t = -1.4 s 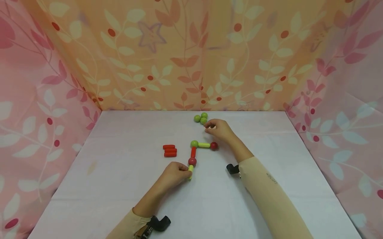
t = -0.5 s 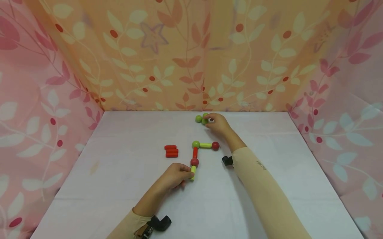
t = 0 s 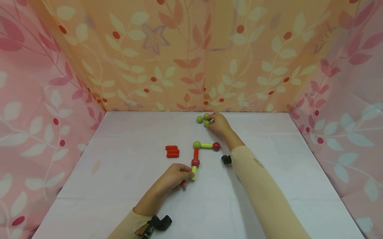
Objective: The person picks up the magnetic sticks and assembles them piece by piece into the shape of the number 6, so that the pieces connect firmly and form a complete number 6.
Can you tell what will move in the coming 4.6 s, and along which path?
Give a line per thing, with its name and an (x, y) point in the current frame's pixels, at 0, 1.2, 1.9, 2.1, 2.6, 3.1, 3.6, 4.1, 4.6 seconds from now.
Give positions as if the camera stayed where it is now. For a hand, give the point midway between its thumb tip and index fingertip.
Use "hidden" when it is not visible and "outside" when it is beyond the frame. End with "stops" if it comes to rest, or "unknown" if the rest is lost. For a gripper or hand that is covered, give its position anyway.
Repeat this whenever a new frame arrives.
green magnetic ball: (206, 123) (208, 135) (197, 169) (199, 175) (198, 181) (195, 181) stops
right hand: (206, 123) (207, 136) (197, 172) (197, 177) (198, 183) (196, 183) (197, 181) (199, 171) (196, 171)

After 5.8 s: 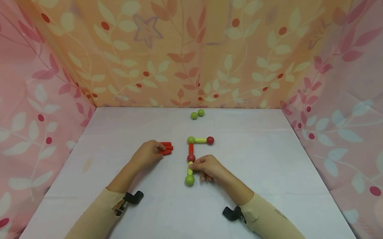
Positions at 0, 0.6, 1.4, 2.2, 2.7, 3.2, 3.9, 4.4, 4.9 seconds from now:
green magnetic ball: (189, 181) (189, 181) (189, 181) (187, 178) (183, 175) (185, 175) stops
red magnetic stick: (166, 153) (175, 177) (192, 191) (191, 191) (191, 191) (191, 192) (201, 170) (204, 157) (201, 155)
left hand: (162, 155) (172, 179) (185, 191) (187, 171) (185, 167) (186, 168) (188, 168) stops
right hand: (190, 170) (190, 170) (190, 169) (190, 169) (194, 192) (192, 194) (202, 173) (204, 159) (201, 157)

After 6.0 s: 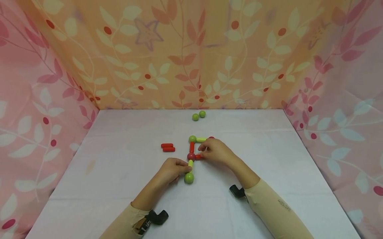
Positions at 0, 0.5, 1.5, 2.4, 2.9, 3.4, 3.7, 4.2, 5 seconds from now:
red magnetic stick: (167, 145) (167, 145) (167, 146) (175, 141) (188, 147) (198, 166) (200, 175) (199, 179) (200, 179)
right hand: (199, 153) (178, 139) (167, 145) (174, 141) (188, 149) (199, 168) (202, 177) (201, 180) (202, 181)

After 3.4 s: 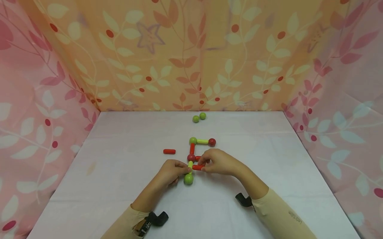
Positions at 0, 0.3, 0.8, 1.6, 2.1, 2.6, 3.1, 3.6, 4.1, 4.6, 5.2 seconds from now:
red magnetic stick: (199, 168) (201, 177) (200, 180) stops
right hand: (200, 169) (202, 179) (202, 182) (202, 182) (201, 183) (202, 182) (202, 171) (196, 154) (190, 138) (193, 120) (194, 117)

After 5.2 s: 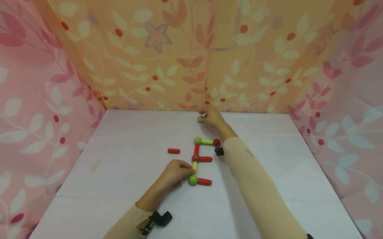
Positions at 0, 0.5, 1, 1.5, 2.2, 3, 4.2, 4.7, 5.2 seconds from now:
green magnetic ball: (200, 119) (200, 120) (200, 120) (203, 123) (211, 141) (218, 152) (217, 158) stops
right hand: (199, 117) (199, 119) (199, 118) (201, 123) (210, 142) (217, 152) (215, 158) stops

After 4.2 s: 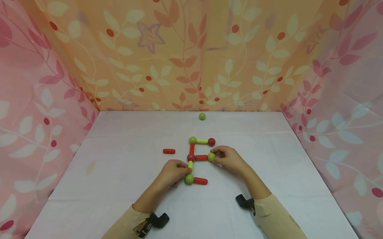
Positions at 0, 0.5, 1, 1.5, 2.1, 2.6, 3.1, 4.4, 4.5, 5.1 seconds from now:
right hand: (210, 157) (210, 157) (210, 157) (203, 147) (200, 123) (202, 112) (201, 115) (199, 117) (199, 117) (203, 118)

